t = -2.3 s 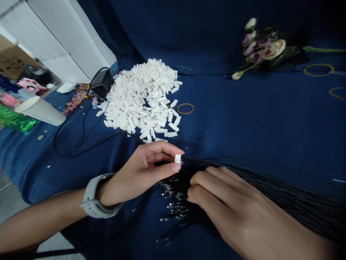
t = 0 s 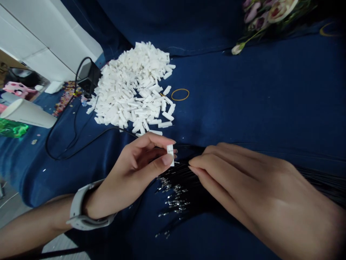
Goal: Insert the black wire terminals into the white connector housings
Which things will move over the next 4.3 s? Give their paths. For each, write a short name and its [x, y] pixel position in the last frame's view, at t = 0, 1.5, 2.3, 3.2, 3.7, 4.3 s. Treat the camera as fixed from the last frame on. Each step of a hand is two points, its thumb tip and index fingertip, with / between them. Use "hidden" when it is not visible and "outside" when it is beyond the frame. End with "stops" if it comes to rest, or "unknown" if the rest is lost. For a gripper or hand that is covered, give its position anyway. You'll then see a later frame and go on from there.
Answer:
white connector housing: [170, 155] [170, 153] [170, 155] [169, 153] [170, 154] [172, 161]
black wire with metal terminal: hidden [188, 184] [196, 164] [193, 170] [190, 167] [186, 171]
left hand: [178, 156]/[176, 146] [176, 155]/[178, 145] [177, 156]/[178, 146] [175, 154]/[177, 144] [178, 155]/[177, 146] [183, 166]/[180, 151]
right hand: [213, 171]/[191, 173] [213, 178]/[198, 194] [225, 172]/[200, 170] [215, 173]/[195, 173] [211, 171]/[192, 174] [209, 171]/[192, 181]

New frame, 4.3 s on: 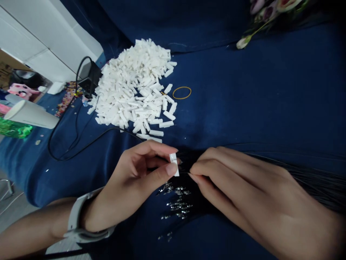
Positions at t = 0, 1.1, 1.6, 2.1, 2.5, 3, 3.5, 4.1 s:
black wire with metal terminal: hidden [194, 179] [193, 184] [193, 175] [193, 175] [191, 176] [189, 179] [188, 181]
left hand: [185, 168]/[182, 152] [179, 159]/[180, 147] [182, 165]/[183, 150] [183, 165]/[183, 153] [182, 165]/[184, 153] [183, 166]/[182, 153] [185, 175]/[181, 157] [186, 180]/[181, 160]
right hand: [213, 174]/[195, 183] [211, 181]/[200, 186] [207, 173]/[207, 191] [203, 164]/[200, 180] [210, 175]/[198, 183] [211, 173]/[198, 185] [211, 180]/[195, 188] [207, 184]/[190, 185]

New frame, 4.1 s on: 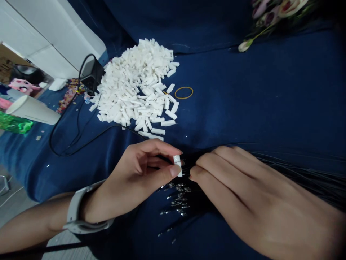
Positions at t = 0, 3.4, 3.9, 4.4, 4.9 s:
white connector housing: hidden [176, 104] [176, 112] [181, 126] [179, 171]
left hand: [187, 176]/[183, 157] [177, 112]/[177, 116] [177, 109]/[176, 115] [183, 126]/[191, 121] [193, 180]/[184, 171]
right hand: [208, 180]/[190, 182] [221, 235]/[216, 231] unknown

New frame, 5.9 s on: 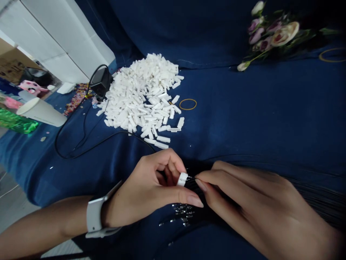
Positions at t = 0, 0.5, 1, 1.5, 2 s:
white connector housing: [182, 180] [183, 179] [186, 182] [181, 168] [181, 168]
black wire with metal terminal: [194, 178] [194, 179] [194, 183] [195, 165] [195, 160]
left hand: [200, 203]/[183, 182] [197, 202]/[186, 180] [203, 202]/[186, 187] [187, 177]/[183, 167] [187, 168]/[182, 163]
right hand: [209, 187]/[199, 193] [213, 182]/[204, 200] [212, 194]/[220, 218] [214, 219]/[192, 209] [227, 184]/[207, 184]

